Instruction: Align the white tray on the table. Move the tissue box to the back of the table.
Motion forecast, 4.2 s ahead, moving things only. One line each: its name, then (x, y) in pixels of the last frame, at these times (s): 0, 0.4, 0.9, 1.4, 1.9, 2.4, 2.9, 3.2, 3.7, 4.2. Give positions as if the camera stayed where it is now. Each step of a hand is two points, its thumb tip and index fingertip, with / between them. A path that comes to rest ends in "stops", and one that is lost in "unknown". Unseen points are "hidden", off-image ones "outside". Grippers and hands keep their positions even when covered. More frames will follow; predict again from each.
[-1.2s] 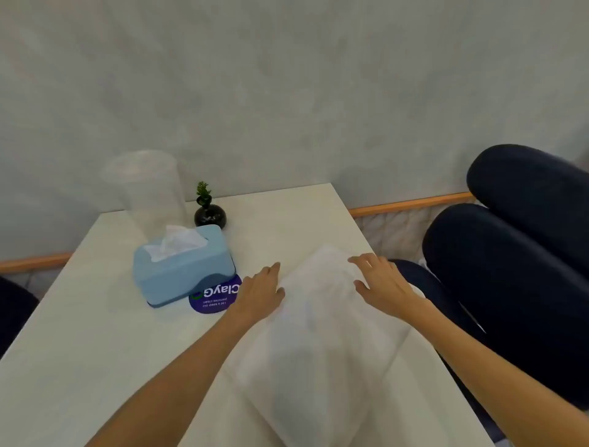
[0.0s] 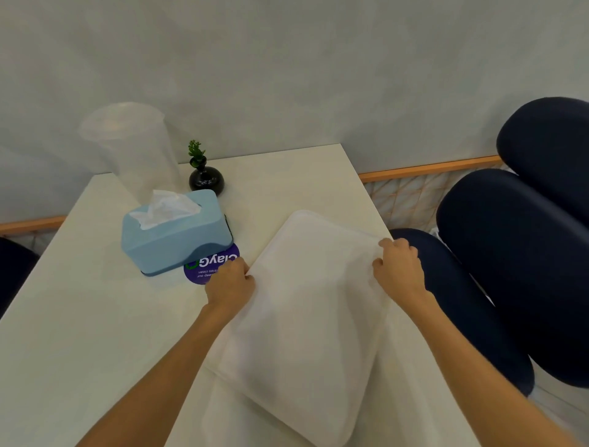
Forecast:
white plastic tray: (304, 313) (306, 314) (325, 308) (335, 289) stops
light blue tissue box: (176, 231) (176, 231) (176, 231) (176, 231) (176, 231) (176, 231) (176, 230) (175, 227) (220, 184) (303, 165)
left hand: (245, 273)/(244, 270) (246, 269)/(240, 270) (253, 300)/(248, 301) (269, 292)/(265, 294) (271, 292)/(266, 293) (170, 213)/(164, 212) (125, 230)/(125, 244) (129, 228)/(143, 235) (178, 193)/(176, 190) (274, 162)/(269, 168)
right hand: (380, 256)/(384, 243) (384, 298)/(393, 284) (397, 283)/(393, 276) (394, 258)/(391, 251) (397, 256)/(396, 246) (288, 217)/(286, 208) (202, 211)/(216, 220) (195, 213)/(212, 219) (251, 171)/(260, 171) (325, 157)/(330, 161)

